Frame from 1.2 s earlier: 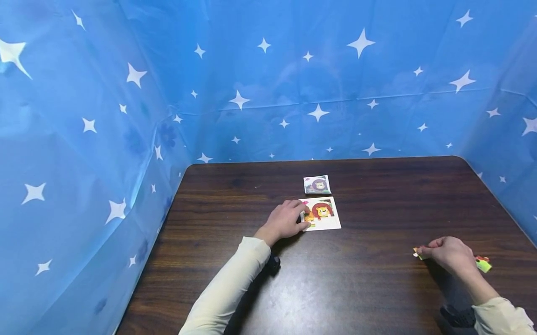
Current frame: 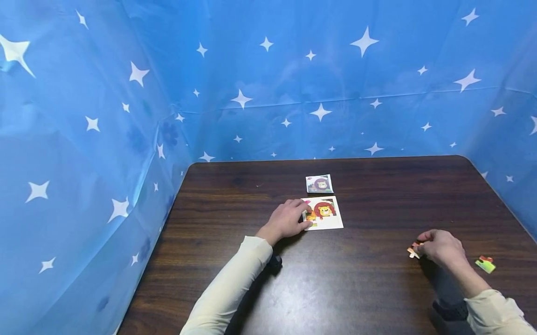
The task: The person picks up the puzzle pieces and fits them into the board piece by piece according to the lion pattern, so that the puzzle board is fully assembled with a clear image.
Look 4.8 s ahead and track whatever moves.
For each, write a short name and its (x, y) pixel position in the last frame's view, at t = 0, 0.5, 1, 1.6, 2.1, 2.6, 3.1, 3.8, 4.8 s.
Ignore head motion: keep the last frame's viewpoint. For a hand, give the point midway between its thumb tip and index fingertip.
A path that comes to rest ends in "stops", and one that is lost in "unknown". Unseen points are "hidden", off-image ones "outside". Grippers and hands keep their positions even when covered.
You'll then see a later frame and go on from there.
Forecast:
yellow-green and orange puzzle piece: (415, 250) (398, 231) (359, 214) (327, 219) (322, 220) stops
left hand: (302, 214) (302, 214) (302, 214) (302, 214) (301, 214) (301, 214) (301, 214) (304, 217) (309, 225)
right hand: (401, 239) (387, 221) (352, 207) (323, 210) (315, 215) (317, 215) (319, 215) (318, 213) (325, 210)

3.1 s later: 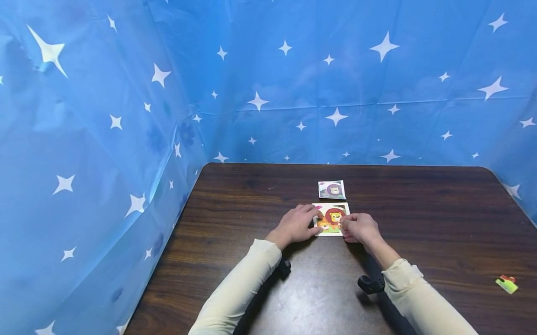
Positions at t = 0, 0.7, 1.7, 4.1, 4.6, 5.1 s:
left hand: (312, 219) (316, 221) (320, 230) unknown

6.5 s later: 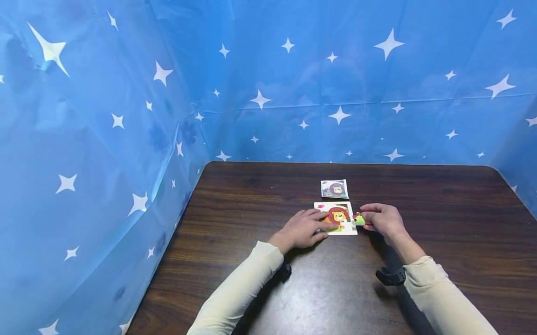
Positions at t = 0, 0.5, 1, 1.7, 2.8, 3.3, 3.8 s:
green and red-brown puzzle piece: (359, 220) (347, 224) stops
right hand: (350, 208) (337, 213) (336, 214) (340, 211) stops

